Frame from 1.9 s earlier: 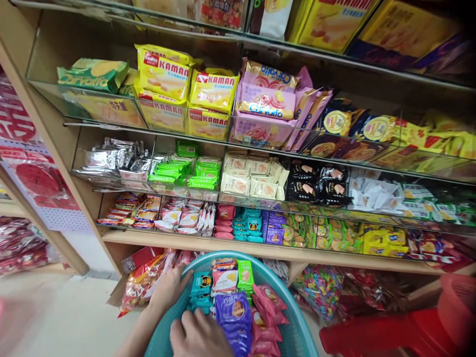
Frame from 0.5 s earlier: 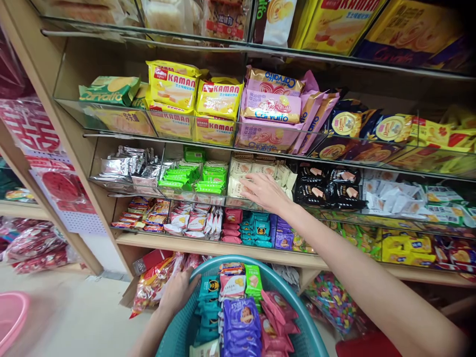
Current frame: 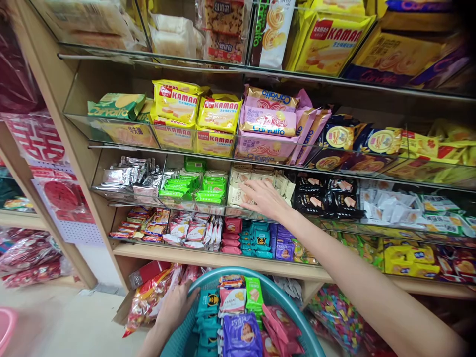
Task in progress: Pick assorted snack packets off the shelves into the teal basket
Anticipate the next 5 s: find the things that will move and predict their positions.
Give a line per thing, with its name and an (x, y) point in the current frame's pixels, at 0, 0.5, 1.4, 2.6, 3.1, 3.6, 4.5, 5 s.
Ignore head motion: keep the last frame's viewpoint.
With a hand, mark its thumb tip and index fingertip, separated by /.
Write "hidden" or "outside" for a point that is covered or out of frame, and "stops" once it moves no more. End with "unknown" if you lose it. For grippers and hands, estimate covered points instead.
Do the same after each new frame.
cream wafer packets: (239, 193) (240, 194) (182, 355) hidden hidden hidden hidden hidden
right hand: (242, 204)/(239, 187) (245, 205)/(242, 193) outside/(177, 326) unknown

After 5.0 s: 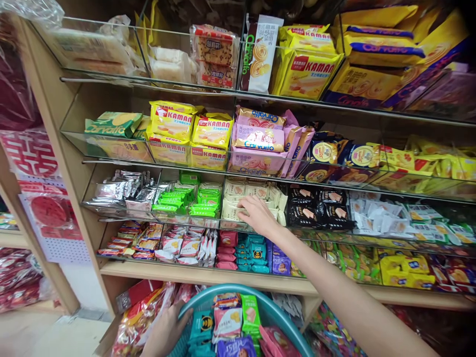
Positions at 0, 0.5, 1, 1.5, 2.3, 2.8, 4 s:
cream wafer packets: (234, 210) (235, 209) (205, 297) outside outside hidden hidden
right hand: (239, 213)/(238, 210) (239, 212)/(240, 212) (214, 296)/(208, 292) outside outside/(184, 355) (237, 209)/(235, 194) (238, 213)/(233, 196)

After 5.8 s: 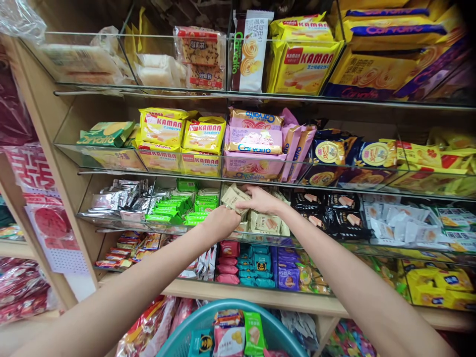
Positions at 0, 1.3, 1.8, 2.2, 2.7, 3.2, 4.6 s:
cream wafer packets: hidden (261, 221) (261, 221) (259, 211) (261, 205) (263, 205) (260, 201)
left hand: (236, 221)/(235, 224) (244, 241)/(238, 234) (241, 248)/(241, 238) (243, 245)/(243, 238) (275, 252)/(275, 232) (276, 241)/(263, 231) (237, 245)/(242, 241)
right hand: (236, 206)/(235, 193) (257, 217)/(255, 214) (264, 228)/(266, 222) (262, 217)/(264, 214) (263, 208)/(263, 204) (264, 209)/(263, 203) (260, 207)/(259, 203)

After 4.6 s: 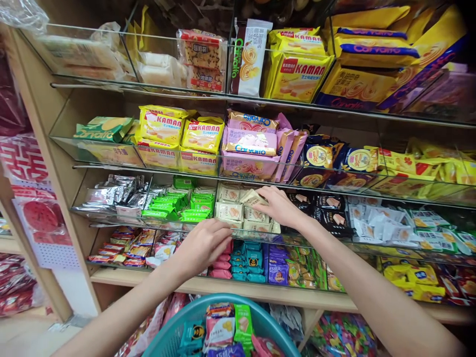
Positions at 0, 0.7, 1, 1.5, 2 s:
cream wafer packets: (254, 200) (199, 298) (180, 331) (177, 340) outside
left hand: (231, 240)/(235, 237) (150, 334)/(160, 318) (171, 343)/(174, 333) (172, 350)/(177, 337) outside
right hand: (253, 205)/(253, 202) (204, 293)/(198, 288) (183, 326)/(180, 311) (175, 335)/(177, 325) outside

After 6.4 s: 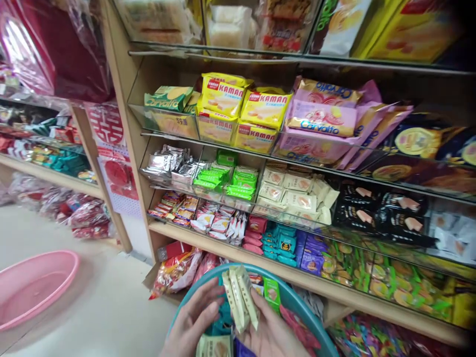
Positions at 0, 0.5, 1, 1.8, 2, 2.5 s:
cream wafer packets: (240, 297) (223, 321) (221, 328) (215, 339) (213, 337) (207, 350)
left hand: (215, 301)/(220, 280) (220, 317)/(224, 284) (226, 324)/(223, 289) (216, 343)/(216, 304) (200, 332)/(199, 295) (187, 319)/(189, 303)
right hand: (251, 289)/(238, 290) (234, 312)/(223, 308) (232, 320)/(221, 318) outside/(209, 336) outside/(214, 335) outside/(215, 349)

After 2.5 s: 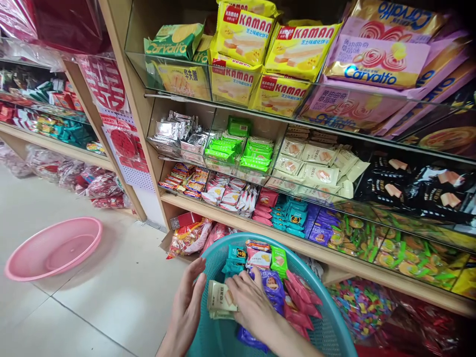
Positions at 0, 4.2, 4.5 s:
cream wafer packets: (222, 297) hidden (235, 302)
cream wafer packets: hidden (322, 159) (284, 190)
right hand: (238, 309)/(229, 297) (320, 158)/(321, 153) (289, 195)/(289, 193)

